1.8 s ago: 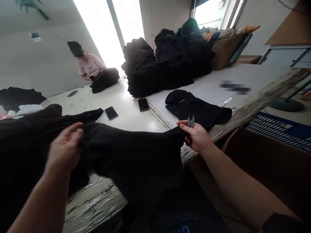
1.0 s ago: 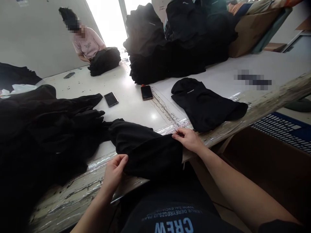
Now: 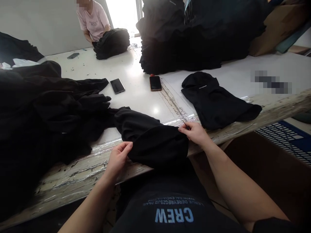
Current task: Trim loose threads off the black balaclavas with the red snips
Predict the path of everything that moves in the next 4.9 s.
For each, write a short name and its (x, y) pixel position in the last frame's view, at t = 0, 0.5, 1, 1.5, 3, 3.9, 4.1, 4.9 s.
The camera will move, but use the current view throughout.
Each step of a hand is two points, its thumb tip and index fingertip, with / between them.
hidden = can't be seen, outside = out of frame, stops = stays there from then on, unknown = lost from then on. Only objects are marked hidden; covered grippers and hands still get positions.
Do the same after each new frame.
black balaclava: (152, 139) (151, 138) (152, 139) (153, 141) (147, 145) (145, 147) (150, 141) (144, 142)
red thread snips: (187, 126) (187, 127) (186, 127) (182, 124) (150, 136) (145, 140) (158, 114) hidden
left hand: (134, 144)/(135, 146) (130, 142)/(129, 140) (131, 143)/(132, 141) (148, 129)/(148, 127) (147, 131)/(148, 129) (147, 132)/(149, 132) (146, 132)/(147, 130) (146, 155)/(149, 155)
right hand: (178, 128)/(182, 132) (178, 129)/(182, 132) (178, 130)/(182, 132) (177, 129)/(176, 120) (154, 134)/(146, 133) (150, 136)/(144, 141) (159, 119)/(153, 116) (160, 135)/(150, 131)

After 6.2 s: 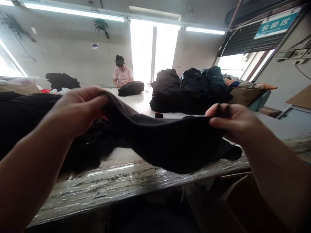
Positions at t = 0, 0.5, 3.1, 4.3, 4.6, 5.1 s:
black balaclava: (165, 141) (157, 122) (147, 144) stops
red thread snips: (219, 109) hidden hidden (144, 155) (145, 154) (148, 148)
left hand: (111, 97)/(115, 99) (125, 123)/(125, 120) (142, 154)/(142, 152) stops
right hand: (208, 117)/(208, 117) (190, 120)/(191, 120) unknown

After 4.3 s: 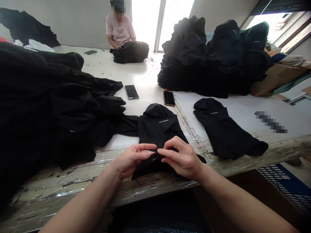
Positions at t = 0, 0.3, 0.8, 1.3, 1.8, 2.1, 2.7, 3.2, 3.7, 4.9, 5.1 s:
red thread snips: (158, 157) (161, 157) (166, 149) (157, 160) (157, 159) (156, 158) (167, 154) (167, 147) (157, 153) (160, 154) (168, 145)
right hand: (165, 156)/(158, 152) (166, 156)/(158, 154) (172, 151)/(164, 148) (163, 158)/(155, 155) (164, 157)/(156, 154) (164, 157)/(155, 156) (163, 155)/(159, 150) (166, 150)/(163, 144) (163, 152)/(158, 150) (158, 152)/(155, 150) (159, 144)/(159, 147)

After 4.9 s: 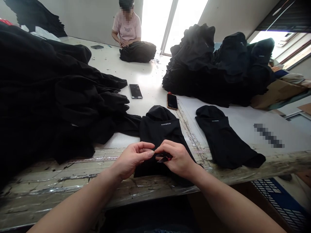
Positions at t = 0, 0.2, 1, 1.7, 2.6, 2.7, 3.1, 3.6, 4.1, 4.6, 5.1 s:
black balaclava: (161, 136) (162, 137) (160, 138) (160, 138) (161, 144) (162, 143) (167, 146) (189, 150) (249, 161) outside (248, 145)
red thread snips: (163, 158) (172, 149) (159, 155) (158, 157) (177, 150) (188, 149) (202, 163) (247, 145) outside outside hidden
left hand: (155, 153)/(155, 147) (154, 153)/(154, 147) (153, 151)/(153, 146) (154, 153)/(155, 148) (141, 143)/(140, 138) (139, 142)/(139, 137) (151, 148)/(147, 136) unknown
right hand: (161, 155)/(158, 153) (162, 147)/(162, 150) (164, 155)/(159, 151) (164, 156)/(159, 154) (172, 151)/(172, 146) (179, 148)/(181, 141) (196, 162)/(197, 158) unknown

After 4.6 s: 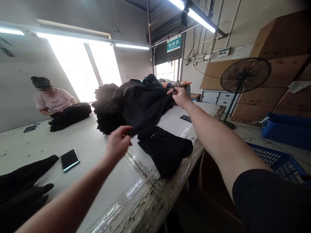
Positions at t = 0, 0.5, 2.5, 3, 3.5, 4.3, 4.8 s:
black balaclava: (142, 107) (165, 148) (159, 157) stops
red thread snips: (174, 90) hidden (157, 123) (151, 139) (127, 168) (130, 175) (144, 179)
black balaclava: hidden hidden hidden hidden outside (87, 231) (114, 208)
left hand: (131, 138)/(134, 130) (168, 179)/(166, 173) unknown
right hand: (170, 93)/(168, 95) (180, 130)/(182, 132) (151, 124)/(153, 125) (144, 141)/(147, 141) (120, 173)/(126, 174) (122, 172)/(123, 176) (140, 182)/(138, 182)

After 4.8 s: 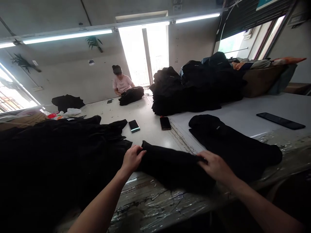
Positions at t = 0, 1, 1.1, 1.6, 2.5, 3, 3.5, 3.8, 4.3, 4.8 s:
red thread snips: (203, 160) (178, 168) (176, 169) (169, 169) (207, 154) (190, 170) (184, 205) (182, 203) (194, 184) (204, 168)
black balaclava: (174, 167) (167, 177) (167, 177) (165, 179) (159, 173) (158, 174) (158, 175) (158, 175) (158, 175) (159, 172)
left hand: (145, 151)/(143, 154) (164, 164)/(165, 171) (163, 163)/(165, 171) (163, 165)/(164, 169) (139, 169)/(140, 169) (175, 186)/(176, 181) (170, 180)/(172, 185) (171, 185)/(173, 186) (172, 207)/(171, 227) (183, 158)/(184, 165)
right hand: (199, 161)/(195, 159) (177, 171)/(175, 165) (176, 172)/(173, 166) (172, 171)/(170, 171) (196, 155)/(200, 161) (183, 172)/(182, 166) (181, 195)/(176, 199) (178, 192)/(174, 197) (195, 180)/(193, 179) (194, 171)/(195, 170)

